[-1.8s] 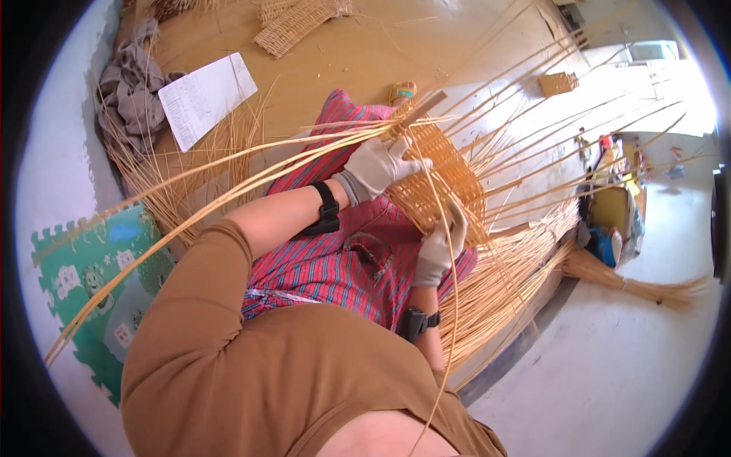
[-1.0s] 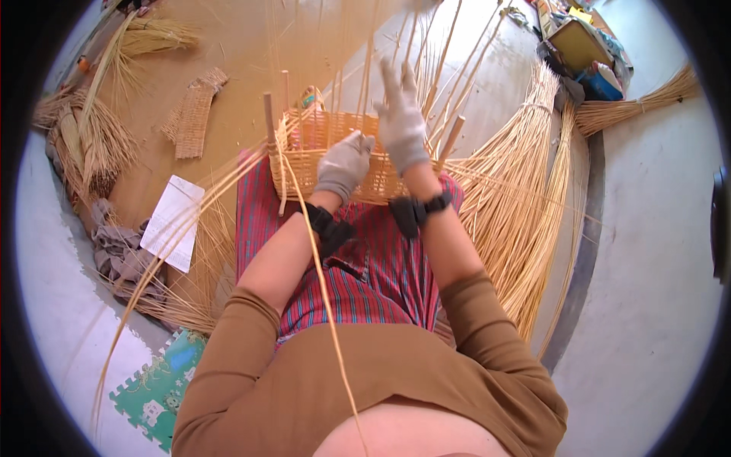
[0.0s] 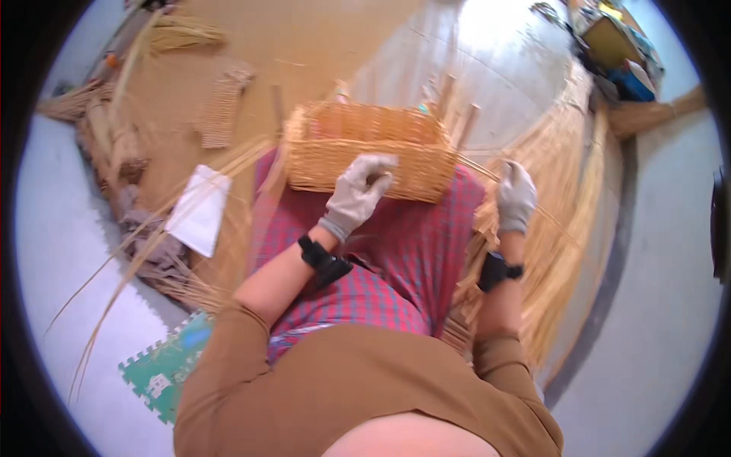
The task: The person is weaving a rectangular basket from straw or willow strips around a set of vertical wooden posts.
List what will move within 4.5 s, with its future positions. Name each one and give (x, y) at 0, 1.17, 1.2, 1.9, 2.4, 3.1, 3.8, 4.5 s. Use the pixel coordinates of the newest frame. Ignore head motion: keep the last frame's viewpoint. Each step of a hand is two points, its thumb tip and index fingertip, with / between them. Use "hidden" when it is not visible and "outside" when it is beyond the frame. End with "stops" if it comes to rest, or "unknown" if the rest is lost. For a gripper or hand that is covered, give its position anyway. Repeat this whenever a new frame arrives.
left hand: (388, 179)/(389, 161) (322, 143)/(315, 139) (322, 142)/(315, 139) (320, 138)/(312, 131) (299, 155)/(287, 138) (370, 145)/(363, 112) (341, 182)/(342, 159) (296, 177)/(288, 148)
right hand: (512, 168)/(512, 160) (323, 88)/(318, 52) (324, 83)/(323, 43) (318, 117)/(333, 61) (372, 179)/(364, 169) (455, 148)/(461, 134) (342, 122)/(351, 103) (305, 94)/(307, 94)

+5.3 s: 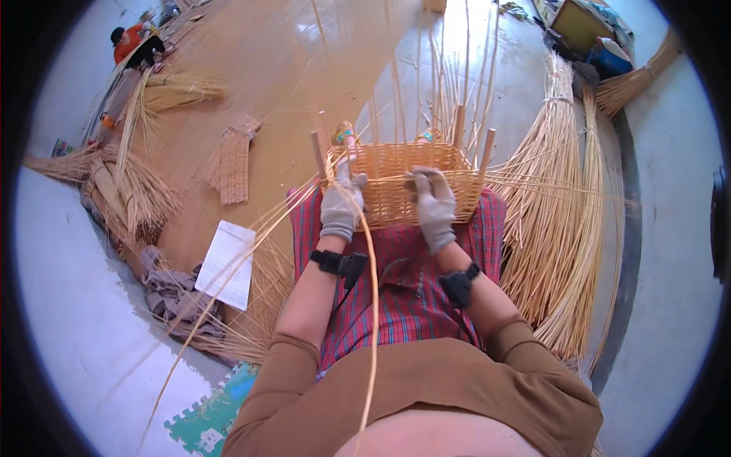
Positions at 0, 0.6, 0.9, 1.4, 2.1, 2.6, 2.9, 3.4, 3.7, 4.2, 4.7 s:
left hand: (359, 174)/(351, 162) (400, 201)/(409, 165) (425, 189)/(438, 161) (457, 192)/(470, 161) (489, 118)/(491, 110) (338, 214)/(333, 209) (336, 211)/(328, 207) (347, 205)/(344, 182) (354, 191)/(349, 184) (367, 214)/(365, 199) (393, 181)/(389, 184)
right hand: (414, 175)/(412, 167) (445, 118)/(447, 95) (491, 174)/(497, 159) (539, 162)/(534, 149) (467, 163)/(476, 163) (480, 164)/(489, 162) (393, 229)/(388, 220) (404, 225)/(396, 217) (358, 130)/(346, 112) (442, 212)/(434, 204) (437, 167)/(438, 145)

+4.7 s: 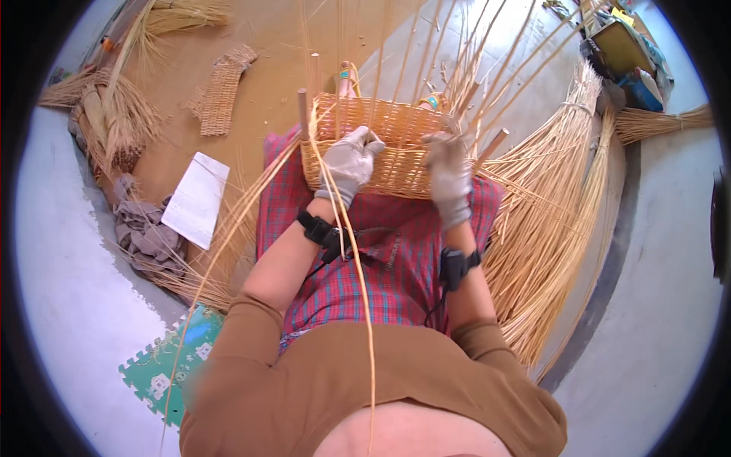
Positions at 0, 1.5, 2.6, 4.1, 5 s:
left hand: (380, 143)/(374, 145) (412, 170)/(433, 145) (344, 178)/(357, 137) (417, 138)/(406, 105) (301, 166)/(299, 158)
right hand: (432, 140)/(440, 115) (462, 173)/(478, 146) (394, 135)/(396, 128) (486, 158)/(490, 156) (297, 214)/(289, 199)

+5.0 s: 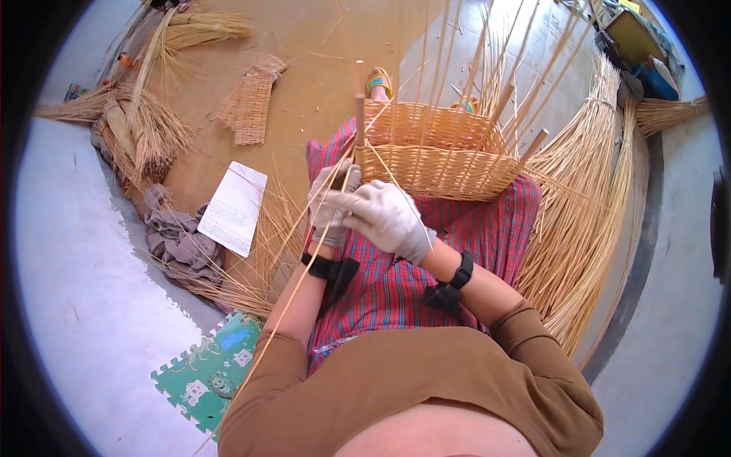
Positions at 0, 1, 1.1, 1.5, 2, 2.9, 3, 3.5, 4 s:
left hand: (351, 170)/(348, 162) (364, 141)/(355, 131) (362, 157)/(356, 144) (424, 139)/(413, 139) (460, 166)/(485, 140) (365, 172)/(354, 141) (354, 170)/(350, 143) (376, 169)/(361, 150) (398, 136)/(388, 119)
right hand: (350, 216)/(343, 202) (474, 161)/(473, 152) (477, 157)/(475, 151) (466, 98)/(465, 82) (525, 137)/(538, 116) (382, 84)/(385, 77) (372, 92)/(359, 95) (476, 138)/(456, 133) (422, 93)/(428, 53)

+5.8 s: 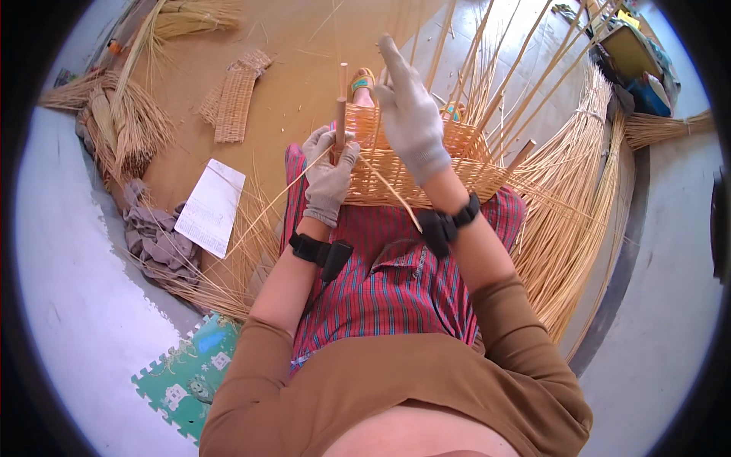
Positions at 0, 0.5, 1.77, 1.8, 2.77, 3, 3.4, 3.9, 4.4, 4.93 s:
rectangular wicker basket with wooden corner posts: (420, 158) (437, 162) (506, 154) (517, 144) (424, 162) (436, 166) (423, 159) (425, 162) (423, 165) (425, 159)
left hand: (352, 145)/(345, 135) (436, 196)/(439, 183) (554, 207)/(566, 132) (555, 182)/(561, 108) (384, 171)/(370, 143) (337, 158)/(358, 163) (370, 191)/(362, 169) (336, 183)/(349, 165) (396, 183)/(388, 142) (405, 169)/(382, 134)
right hand: (390, 93)/(381, 57) (514, 226)/(515, 214) (584, 186)/(576, 169) (591, 176)/(584, 161) (412, 257)/(409, 237) (340, 249)/(331, 224) (333, 245)/(310, 218) (333, 249)/(328, 227) (481, 182)/(475, 176) (470, 206)/(477, 200)

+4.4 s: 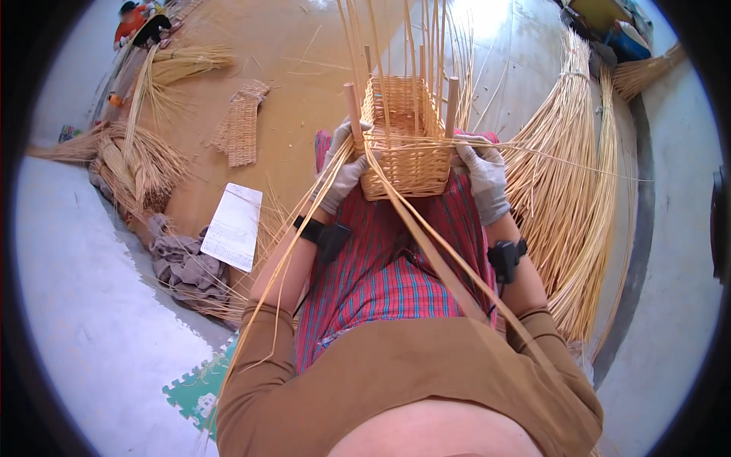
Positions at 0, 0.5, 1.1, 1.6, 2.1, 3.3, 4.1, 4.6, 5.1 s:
rectangular wicker basket with wooden corner posts: (404, 139) (405, 135) (399, 134) (393, 136) (381, 136) (391, 135) (404, 133) (395, 131) (397, 132)
left hand: (383, 159)/(370, 127) (390, 147)/(364, 122) (380, 139)/(356, 123) (421, 170)/(416, 126) (428, 157)/(421, 114) (384, 188)/(394, 172) (388, 149)/(363, 128) (405, 179)/(400, 144) (399, 176)/(402, 140)
right hand: (460, 143)/(455, 140) (450, 161)/(456, 155) (452, 104)/(455, 85) (439, 52)/(435, 46) (492, 149)/(497, 128) (424, 128)/(435, 120) (464, 133)/(464, 131) (452, 131)/(452, 129) (470, 123)/(468, 120)

